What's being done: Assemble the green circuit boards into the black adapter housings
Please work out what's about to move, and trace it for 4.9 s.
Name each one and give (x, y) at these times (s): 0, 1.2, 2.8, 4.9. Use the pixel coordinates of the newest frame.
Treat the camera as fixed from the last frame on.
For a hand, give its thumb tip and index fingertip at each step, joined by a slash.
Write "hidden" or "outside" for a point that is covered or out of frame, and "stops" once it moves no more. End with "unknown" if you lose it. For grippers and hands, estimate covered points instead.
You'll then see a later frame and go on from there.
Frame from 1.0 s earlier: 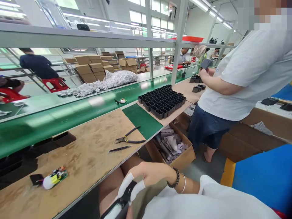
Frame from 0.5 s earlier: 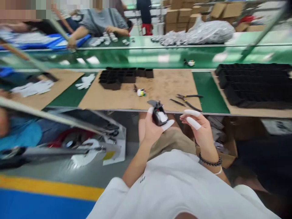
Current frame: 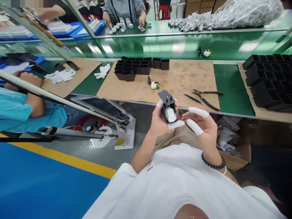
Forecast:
black adapter housing with board: (170, 113) (172, 88) (172, 46) (172, 46)
black adapter housing: (165, 64) (165, 64) (165, 64) (182, 95)
green circuit board with plug cap: (206, 53) (206, 53) hidden (200, 65)
left hand: (185, 126)/(173, 101) (183, 104)/(172, 91) (166, 99)/(164, 97) (185, 98)/(179, 82)
right hand: (187, 119)/(187, 111) (175, 107)/(171, 106) unknown

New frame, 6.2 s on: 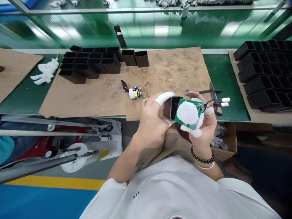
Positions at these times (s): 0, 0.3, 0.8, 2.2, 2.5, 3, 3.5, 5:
black adapter housing: (172, 108) (172, 112) (170, 113) (172, 116) (169, 103) (164, 90) (158, 95) (142, 98)
green circuit board with plug cap: (189, 113) (185, 116) (180, 116) (173, 115) (173, 102) (174, 93) hidden hidden
left hand: (170, 115)/(174, 96) (167, 117)/(175, 99) (171, 118)/(174, 99) (177, 130)/(173, 107) (170, 110)/(169, 97) (157, 110)/(148, 97) (143, 109)/(135, 101) (163, 116)/(154, 104)
right hand: (180, 123)/(192, 104) (176, 126)/(188, 110) (171, 127)/(183, 107) (180, 111)/(183, 105) (176, 105)/(172, 104) (168, 104)/(166, 98) (164, 106)/(164, 102) (168, 98)/(162, 87)

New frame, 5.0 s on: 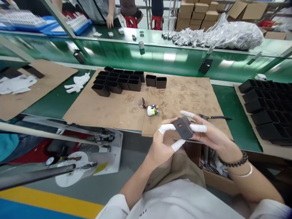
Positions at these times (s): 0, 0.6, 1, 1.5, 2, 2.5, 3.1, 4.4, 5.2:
black adapter housing: (183, 128) (176, 58) (109, 74) stops
black adapter housing: (161, 82) (161, 82) (162, 84) (147, 131) (144, 141) (157, 155) (161, 156) (164, 156) (163, 151)
green circuit board with plug cap: (152, 110) (152, 110) (152, 110) (153, 109) (151, 109) (168, 160) (171, 161) (173, 168) (172, 152)
left hand: (182, 139)/(176, 126) (162, 125)/(165, 132) (166, 124)/(160, 116) (159, 133)/(144, 119) (162, 149)/(144, 125) (174, 158)/(159, 133) (177, 159)/(165, 135) (176, 159)/(164, 133) (183, 162)/(169, 131)
right hand: (188, 122)/(180, 111) (175, 65)/(175, 51) (163, 89)/(165, 86) (159, 115)/(154, 107) (153, 121)/(151, 113) (173, 175)/(166, 151) (179, 178)/(173, 153) (176, 175)/(172, 167) (174, 168)/(174, 144)

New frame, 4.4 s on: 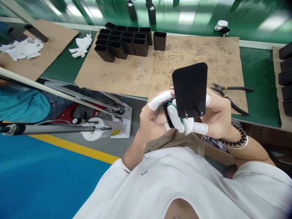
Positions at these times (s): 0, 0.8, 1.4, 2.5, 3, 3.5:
black adapter housing: (170, 116) (170, 108) (173, 111) (178, 106) (184, 114) (184, 95)
green circuit board with plug cap: (178, 117) (178, 108) (180, 111) (184, 100) (185, 104) hidden
left hand: (181, 117)/(172, 96) (189, 121)/(177, 90) (188, 121)/(179, 92) (186, 113)/(183, 92) (191, 126)/(192, 103) (187, 95)/(185, 83)
right hand: (181, 126)/(177, 109) (178, 123)/(181, 96) (181, 123)/(183, 99) (184, 114)/(188, 85) (194, 97)/(192, 91) (187, 93)/(182, 86)

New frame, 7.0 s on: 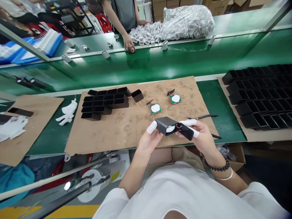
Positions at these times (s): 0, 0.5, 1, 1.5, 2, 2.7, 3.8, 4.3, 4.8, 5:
black adapter housing: hidden (112, 120) (166, 62) (133, 80) stops
green circuit board with plug cap: (171, 128) (165, 113) hidden hidden hidden hidden hidden hidden hidden hidden
black adapter housing: (137, 96) (137, 96) (138, 94) (146, 127) (151, 128) (149, 128) (161, 142) (160, 148) (160, 147) (158, 149)
green circuit board with plug cap: (156, 108) (156, 108) (156, 108) (156, 108) (156, 108) (155, 101) (165, 140) (164, 147) (166, 146) (168, 151)
left hand: (158, 121)/(163, 119) (151, 116)/(160, 117) (138, 97)/(139, 85) (151, 125)/(148, 121) (157, 132)/(147, 119) (156, 135)/(144, 121) (169, 154)/(160, 128) (170, 158)/(169, 129) (171, 159)/(161, 132) (173, 162)/(156, 133)
right hand: (183, 125)/(182, 121) (166, 118)/(162, 113) (172, 58)/(172, 60) (161, 108)/(155, 97) (165, 96)/(162, 88) (156, 110)/(154, 103) (162, 156)/(161, 133) (160, 164)/(158, 142) (167, 168)/(161, 137) (170, 173)/(166, 140)

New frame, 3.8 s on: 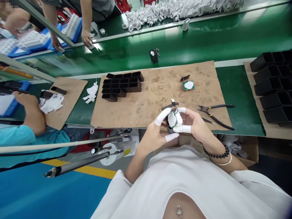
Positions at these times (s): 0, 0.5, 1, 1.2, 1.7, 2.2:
black adapter housing: (170, 124) (169, 129) (169, 127) (168, 127) (169, 129) (168, 132)
green circuit board with plug cap: (175, 120) (173, 127) (175, 125) (177, 127) (180, 130) (179, 134)
left hand: (177, 135)/(171, 110) (177, 139)/(179, 112) (179, 139)/(171, 114) (180, 140)/(167, 111) (179, 138)/(158, 101) (178, 142)/(165, 110)
right hand: (171, 133)/(171, 115) (168, 139)/(168, 123) (174, 142)/(171, 118) (177, 145)/(176, 118) (181, 141)/(178, 122) (180, 146)/(177, 124)

